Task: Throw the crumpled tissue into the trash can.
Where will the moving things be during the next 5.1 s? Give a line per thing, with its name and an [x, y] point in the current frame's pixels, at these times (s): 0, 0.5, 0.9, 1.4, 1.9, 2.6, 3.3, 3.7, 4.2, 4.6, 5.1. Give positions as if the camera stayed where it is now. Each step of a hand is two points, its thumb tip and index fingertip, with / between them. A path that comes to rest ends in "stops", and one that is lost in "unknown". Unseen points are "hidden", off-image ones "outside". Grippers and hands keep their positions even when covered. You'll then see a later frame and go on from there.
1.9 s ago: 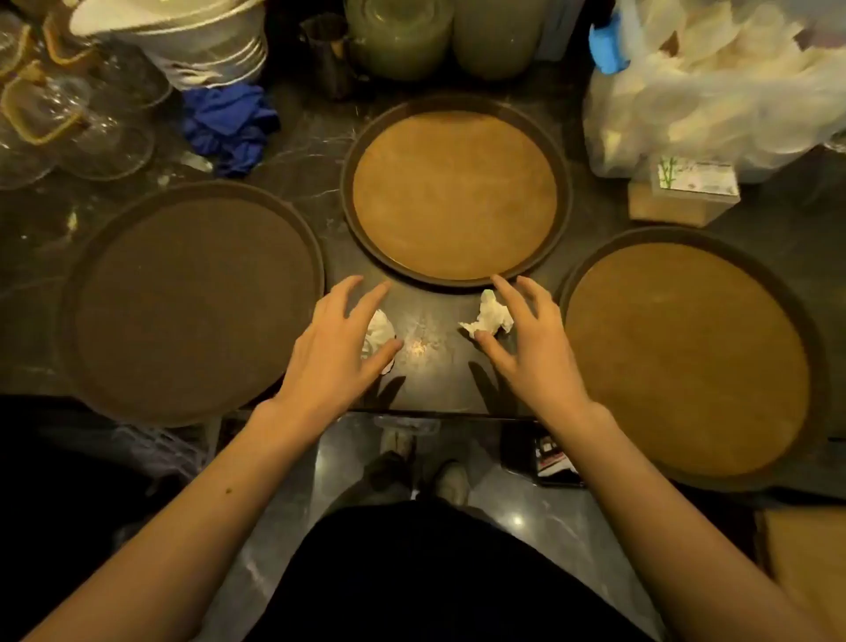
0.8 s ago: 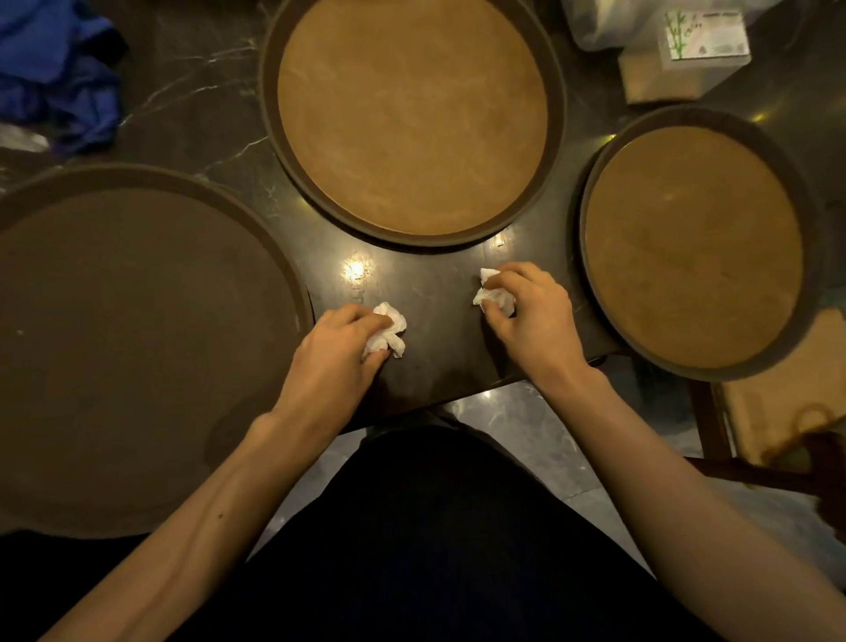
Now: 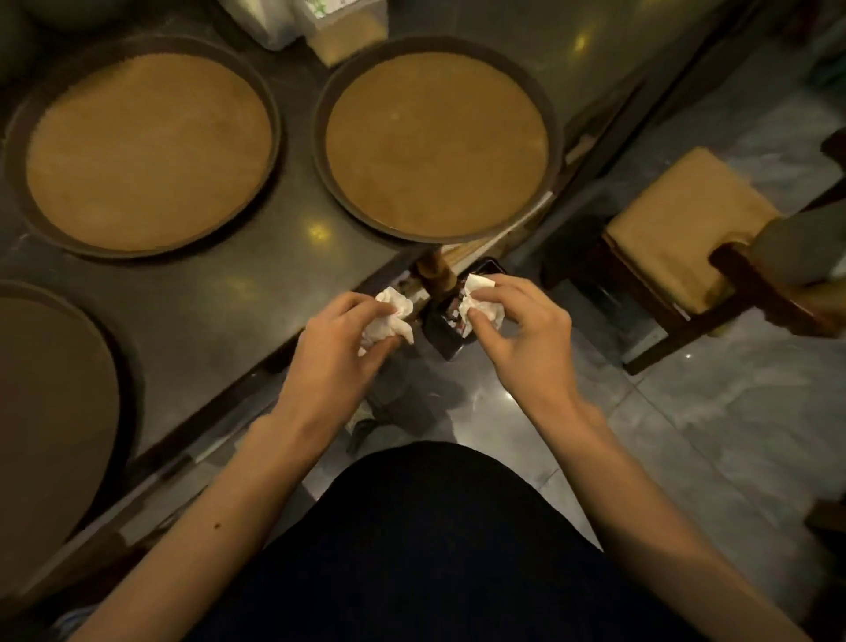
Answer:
crumpled white tissue: [390, 318] [621, 385] [603, 337] [568, 298] [592, 290] [536, 284] [483, 305] [477, 309] [483, 306] [507, 293] hidden
crumpled white tissue: [480, 302] [701, 401] [684, 367] [635, 318] [639, 302] [579, 290] [510, 303] [499, 299] [503, 293] hidden hidden
left hand: [407, 345]/[405, 312] [625, 397]/[637, 377] [615, 350]/[617, 331] [570, 309]/[579, 287] [600, 293]/[596, 272] [540, 285]/[532, 276] [484, 307]/[475, 299] [480, 311]/[471, 305] [483, 311]/[475, 305] [506, 301]/[502, 303] [552, 322]/[542, 318]
right hand: [484, 315]/[484, 299] [693, 414]/[702, 396] [679, 375]/[685, 358] [633, 324]/[635, 309] [637, 306]/[638, 296] [579, 293]/[578, 286] [513, 305]/[510, 296] [500, 302]/[498, 295] [506, 303]/[505, 293] [535, 298]/[531, 287] [577, 321]/[572, 298]

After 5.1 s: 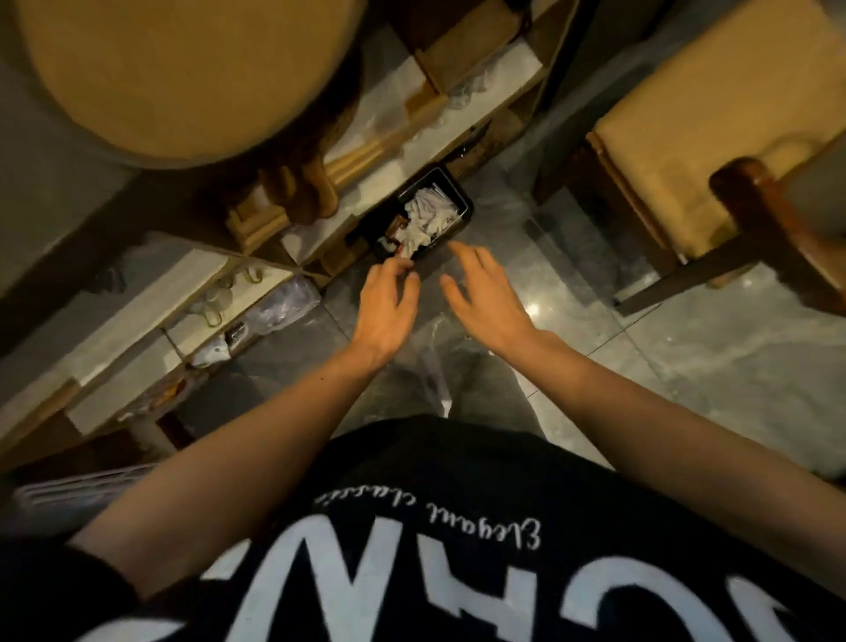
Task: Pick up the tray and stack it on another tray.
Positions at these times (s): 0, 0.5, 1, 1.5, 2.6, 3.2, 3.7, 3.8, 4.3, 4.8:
round tan-lined serving tray: [185, 64] [185, 64] [185, 64] outside [51, 170] outside outside outside outside outside
left hand: [413, 276]/[411, 267] [264, 373]/[255, 317] [99, 203]/[53, 151] [74, 55]/outside outside outside outside outside outside outside
right hand: [445, 278]/[453, 243] [321, 332]/[328, 259] [252, 118]/outside outside [34, 1]/outside outside outside outside outside outside

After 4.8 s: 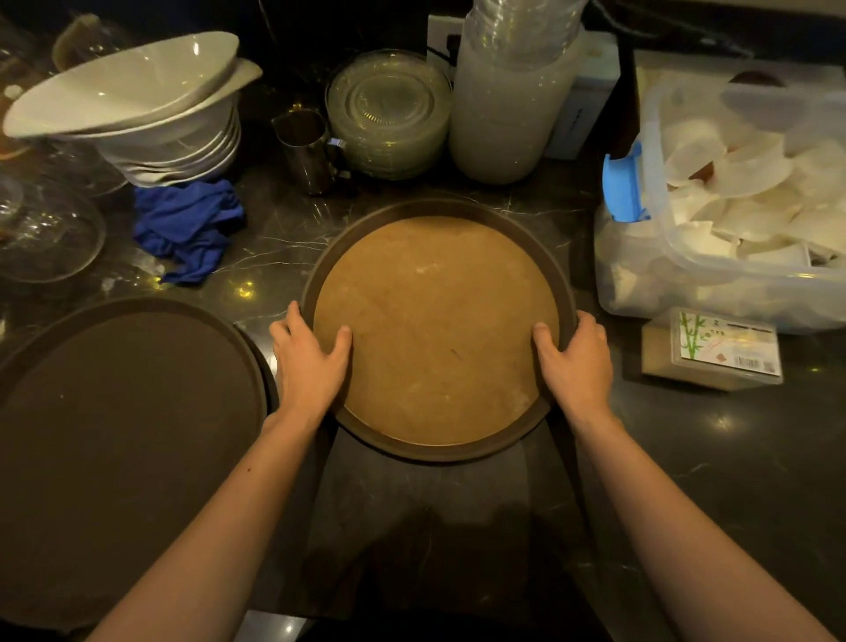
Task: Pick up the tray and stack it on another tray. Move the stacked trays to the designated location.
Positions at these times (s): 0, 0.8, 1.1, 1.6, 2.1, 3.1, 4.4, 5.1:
round tan-lined serving tray: [438, 330] [371, 394] [256, 430] [124, 461] [135, 466] [137, 464] [98, 471] [102, 471]
left hand: [349, 324]/[291, 301] [245, 380]/[176, 369] [111, 444]/[27, 449] outside outside outside outside outside
right hand: [541, 322]/[577, 312] [494, 352]/[535, 344] [381, 365]/[423, 345] [294, 369]/[305, 362] [289, 366]/[295, 364] [279, 362]/[286, 365] [234, 356]/[245, 356] [200, 370]/[226, 310]

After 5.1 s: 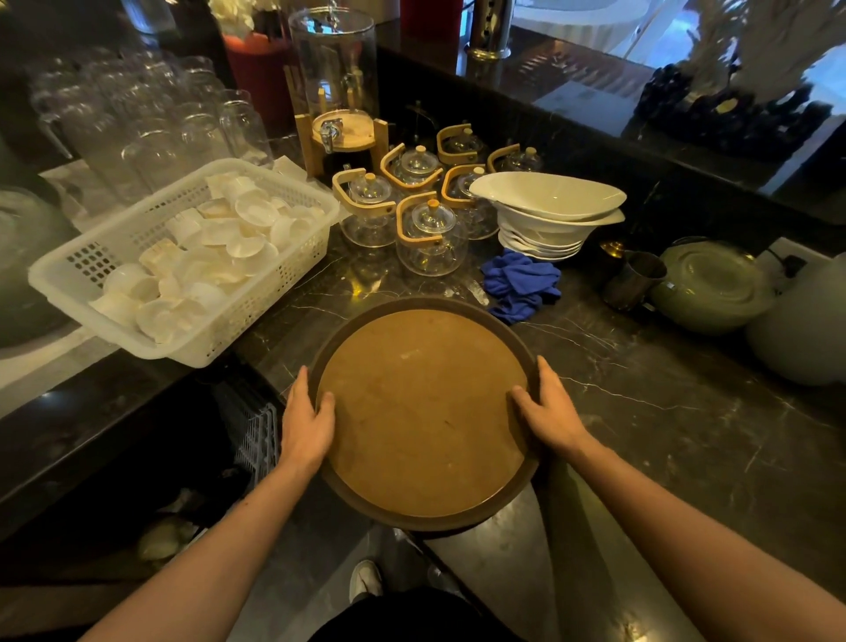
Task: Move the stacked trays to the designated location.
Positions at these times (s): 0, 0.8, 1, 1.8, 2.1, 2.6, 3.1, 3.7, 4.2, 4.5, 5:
round tan-lined serving tray: [424, 413] [423, 412] [424, 411] [414, 419] [416, 428] [402, 458] [263, 573] hidden hidden hidden hidden
left hand: [330, 389]/[302, 364] [327, 393]/[305, 366] [325, 394]/[302, 380] [311, 389]/[304, 394] [309, 394]/[302, 402] [261, 473]/[255, 484] outside unknown
right hand: [513, 385]/[541, 355] [529, 387]/[541, 379] [535, 390]/[543, 407] [537, 425]/[533, 458] [539, 434]/[539, 469] [513, 415]/[517, 444] [389, 427]/[401, 451] outside unknown

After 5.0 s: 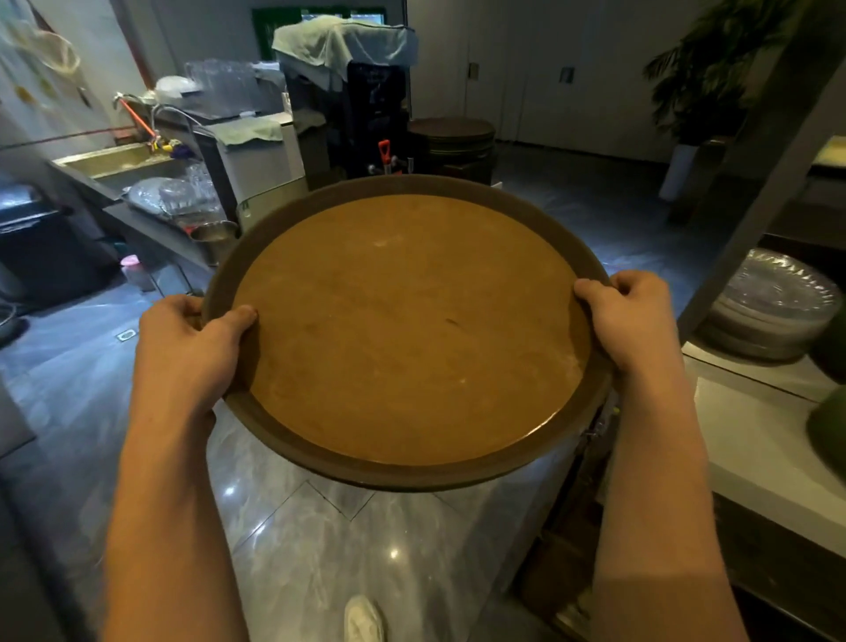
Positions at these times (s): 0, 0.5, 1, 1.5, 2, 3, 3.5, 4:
round tan-lined serving tray: [411, 330] [412, 216] [449, 186] [492, 147] [479, 129] [464, 125] [460, 124] [455, 127]
left hand: [254, 295]/[237, 299] [326, 190]/[316, 190] [384, 160]/[375, 164] [437, 131]/[429, 134] [431, 114]/[426, 116] [431, 119]/[427, 120] [430, 122]/[435, 117] [428, 127]/[427, 124]
right hand: [577, 273]/[581, 297] [520, 188]/[530, 211] [530, 158]/[537, 178] [557, 122]/[559, 142] [536, 110]/[535, 122] [494, 112]/[499, 116] [483, 112]/[485, 120] [483, 115]/[480, 120]

